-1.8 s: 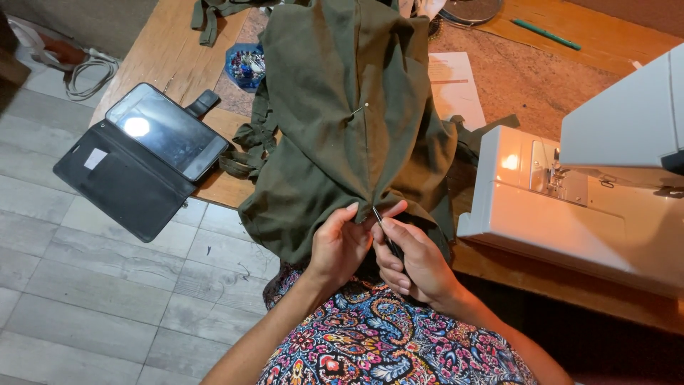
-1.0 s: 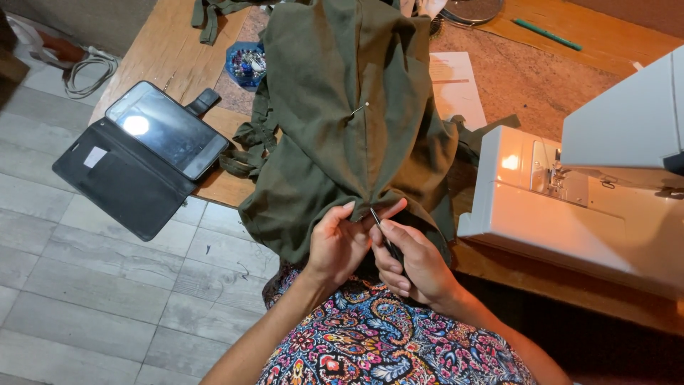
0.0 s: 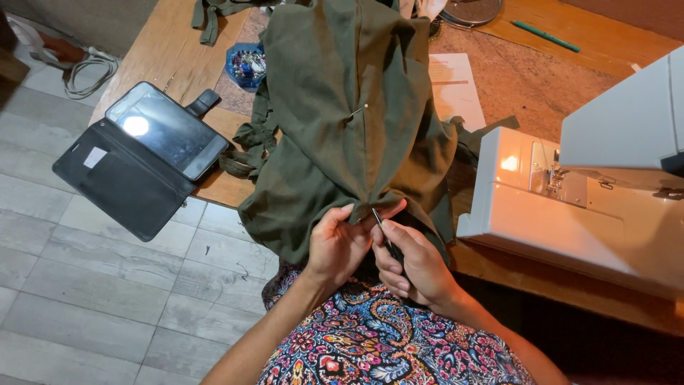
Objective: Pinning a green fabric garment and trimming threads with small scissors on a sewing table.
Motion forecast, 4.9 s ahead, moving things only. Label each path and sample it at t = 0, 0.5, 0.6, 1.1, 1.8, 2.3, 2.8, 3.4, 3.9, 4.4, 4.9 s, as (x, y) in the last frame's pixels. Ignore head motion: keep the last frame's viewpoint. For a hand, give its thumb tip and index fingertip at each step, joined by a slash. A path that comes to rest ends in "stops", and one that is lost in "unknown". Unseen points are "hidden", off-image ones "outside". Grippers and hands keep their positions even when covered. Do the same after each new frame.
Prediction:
small black thread snips: (386, 233) (383, 230) (383, 230) (383, 230) (382, 231) (381, 231) (436, 215) (441, 216) (417, 223) (415, 241) (388, 229)
left hand: (343, 202)/(388, 207) (349, 202)/(380, 211) (347, 202)/(377, 219) (352, 204)/(375, 216) (344, 201)/(382, 192) (345, 194)/(379, 209) (345, 200)/(383, 203) (354, 191)/(363, 206) (360, 201)/(364, 204) (366, 202)/(389, 198) (359, 192)/(390, 192)
right hand: (384, 222)/(373, 239) (383, 219)/(370, 237) (383, 219)/(369, 237) (382, 219)/(370, 237) (380, 220)/(368, 239) (380, 219)/(368, 238) (396, 221)/(419, 199) (423, 203)/(427, 199) (409, 224)/(415, 211) (419, 223)/(391, 228) (390, 217)/(370, 234)

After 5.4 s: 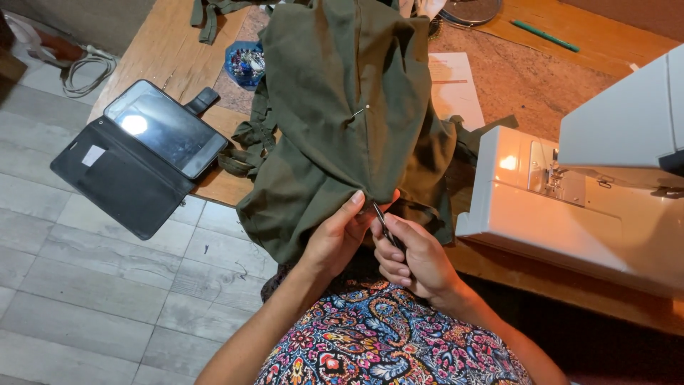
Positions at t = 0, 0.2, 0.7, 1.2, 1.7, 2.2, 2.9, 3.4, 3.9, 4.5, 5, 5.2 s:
left hand: (358, 192)/(388, 210) (358, 189)/(381, 224) (358, 189)/(381, 224) (359, 190)/(386, 213) (357, 188)/(380, 220) (358, 192)/(389, 196) (356, 186)/(384, 201) (355, 190)/(381, 189) (361, 200)/(375, 191) (361, 198)/(376, 184) (359, 200)/(373, 191) (359, 202)/(373, 193)

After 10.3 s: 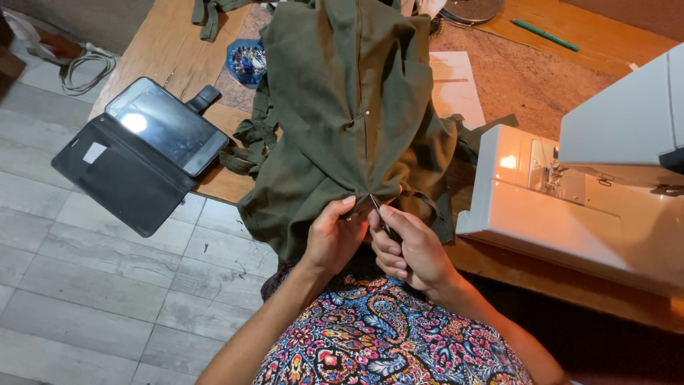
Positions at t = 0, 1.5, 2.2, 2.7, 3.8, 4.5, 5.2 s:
small black thread snips: (384, 220) (420, 196) (421, 197) (383, 214) stops
left hand: (354, 199)/(373, 198) (352, 175)/(370, 198) (359, 181)/(381, 185) (351, 183)/(387, 186) (353, 185)/(386, 182) (346, 180)/(385, 177) (348, 182)/(387, 183)
right hand: (383, 207)/(368, 224) (395, 188)/(400, 191) (400, 192)/(403, 189) (386, 198)/(366, 218) (378, 197)/(365, 215) stops

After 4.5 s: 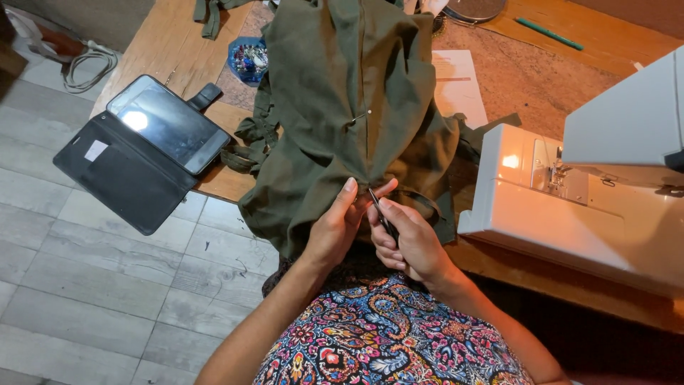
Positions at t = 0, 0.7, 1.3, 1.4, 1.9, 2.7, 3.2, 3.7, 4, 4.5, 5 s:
small black thread snips: (383, 214) (383, 213) (384, 213) (384, 213) (384, 213) (382, 213) (384, 212) (384, 212) (383, 212) (384, 212) (421, 191)
right hand: (382, 200)/(367, 218) (382, 197)/(369, 216) (383, 197)/(367, 215) (383, 196)/(367, 215) (383, 197)/(369, 216) (382, 196)/(367, 216) (382, 196)/(369, 215) (384, 196)/(368, 215) (383, 196)/(368, 216) (383, 196)/(368, 215) (389, 188)/(402, 170)

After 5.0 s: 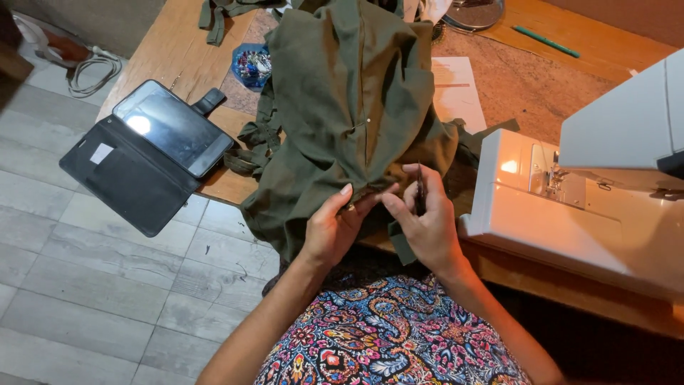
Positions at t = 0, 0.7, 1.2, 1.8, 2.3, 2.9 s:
small black thread snips: (421, 192) (417, 185) (430, 192) (381, 204) (412, 207) (453, 223)
small white label: hidden hidden hidden (348, 217) (364, 215) (402, 235)
left hand: (351, 185)/(380, 177) (338, 171)/(354, 181) (341, 192)/(362, 208) (327, 211)/(357, 229) (320, 205)/(346, 238) (385, 244)/(384, 206)
right hand: (390, 190)/(402, 173) (397, 178)/(397, 185) (398, 196)/(406, 194) (367, 214)/(371, 208) (380, 215)/(391, 209) (421, 231)/(420, 223)

